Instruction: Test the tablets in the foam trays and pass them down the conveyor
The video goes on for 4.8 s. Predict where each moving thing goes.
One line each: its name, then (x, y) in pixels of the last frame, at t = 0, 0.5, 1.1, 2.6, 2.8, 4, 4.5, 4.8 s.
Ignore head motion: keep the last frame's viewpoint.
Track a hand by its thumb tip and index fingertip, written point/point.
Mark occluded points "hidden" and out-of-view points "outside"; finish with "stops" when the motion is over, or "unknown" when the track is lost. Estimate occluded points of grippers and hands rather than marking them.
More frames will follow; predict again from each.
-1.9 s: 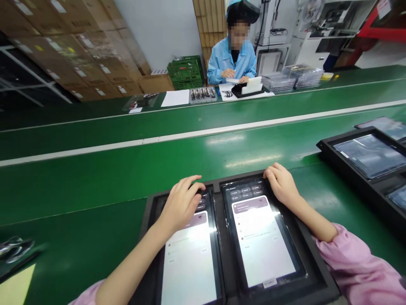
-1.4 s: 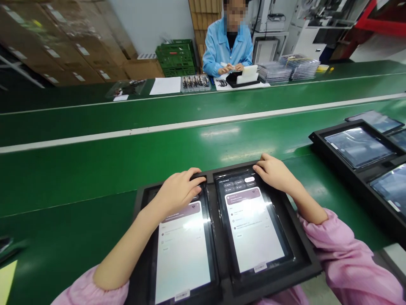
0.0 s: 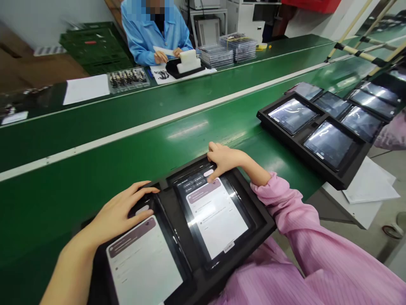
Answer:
left hand: (150, 207)/(155, 193) (153, 194)/(159, 193) (167, 202)/(160, 190) (160, 242)/(158, 184) (161, 241)/(160, 184) (168, 202)/(165, 191) (161, 198)/(167, 206) (162, 199)/(168, 208)
right hand: (208, 181)/(212, 164) (216, 159)/(212, 161) (237, 175)/(228, 175) (223, 203)/(220, 204) (223, 200)/(220, 205) (196, 217)/(188, 205) (204, 201)/(202, 199) (235, 173)/(229, 174)

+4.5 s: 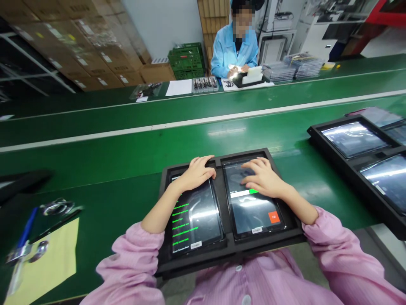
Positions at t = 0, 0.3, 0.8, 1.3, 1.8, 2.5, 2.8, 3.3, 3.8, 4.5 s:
right hand: (245, 184)/(242, 184) (273, 174)/(267, 173) (273, 177)/(264, 170) (273, 176)/(264, 170) (274, 176)/(266, 174) (274, 176)/(264, 171) (274, 175)/(266, 174) (273, 176)/(264, 170) (272, 176)/(262, 165) (273, 177)/(262, 165)

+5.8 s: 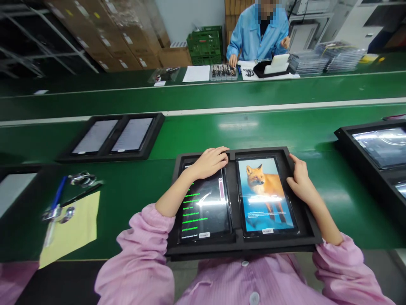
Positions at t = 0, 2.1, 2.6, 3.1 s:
black foam tray with two dark-screen tablets: (392, 169) outside outside outside
right hand: (288, 176)/(287, 154) outside (341, 186)/(343, 178) (382, 166)/(393, 164)

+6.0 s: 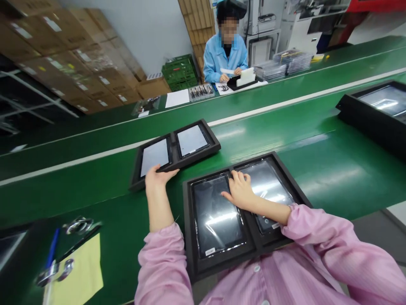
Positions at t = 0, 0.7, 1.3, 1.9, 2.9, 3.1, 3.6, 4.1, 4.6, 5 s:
right hand: (221, 192)/(229, 182) (234, 185)/(232, 183) (225, 224)/(225, 216) (227, 201)/(231, 199) (218, 247)/(213, 232) (220, 234)/(221, 229) (219, 207)/(219, 193) (223, 230)/(229, 226) (224, 212)/(228, 213) (223, 210)/(226, 213)

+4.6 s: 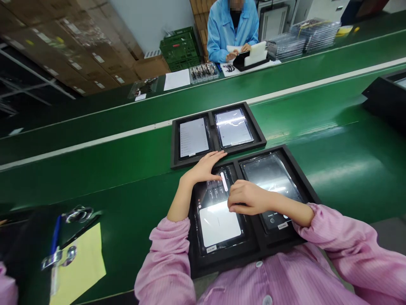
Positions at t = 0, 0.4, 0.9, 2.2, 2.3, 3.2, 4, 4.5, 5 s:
black foam tray with two lit tablets: (214, 132) (214, 132) (214, 132) (245, 125) (246, 126) (247, 205) (242, 209) stops
left hand: (225, 179)/(227, 153) (226, 179)/(232, 153) (223, 179)/(231, 154) (221, 181)/(223, 144) (221, 163)/(203, 141) unknown
right hand: (227, 211)/(230, 211) (225, 209)/(229, 210) (226, 204)/(228, 207) (293, 117)/(292, 130) (293, 115)/(295, 128) (330, 204)/(315, 191) (296, 175)/(282, 168) (289, 193)/(275, 173) (289, 215)/(271, 199)

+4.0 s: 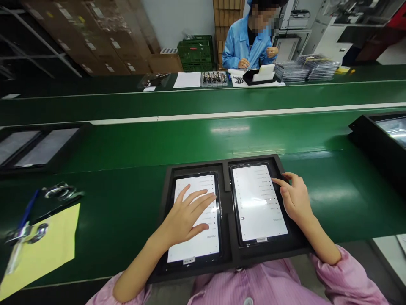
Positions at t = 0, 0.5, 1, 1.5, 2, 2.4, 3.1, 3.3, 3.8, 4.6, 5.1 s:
left hand: (206, 223)/(214, 198) (161, 237)/(168, 205) (171, 241)/(175, 211) (178, 244)/(182, 227) (179, 232)/(180, 216) (179, 231)/(182, 216) (212, 190)/(215, 183) (217, 186)/(219, 173) (215, 189)/(208, 189) (200, 178)/(203, 182) (201, 169)/(198, 179)
right hand: (281, 187)/(270, 179) (272, 202)/(262, 182) (268, 222)/(255, 206) (266, 221)/(260, 208) (262, 212)/(262, 207) (258, 218)/(251, 201) (259, 206)/(253, 192) (260, 179)/(253, 170) (256, 176)/(252, 171) (267, 163)/(259, 168) (257, 160)/(263, 166)

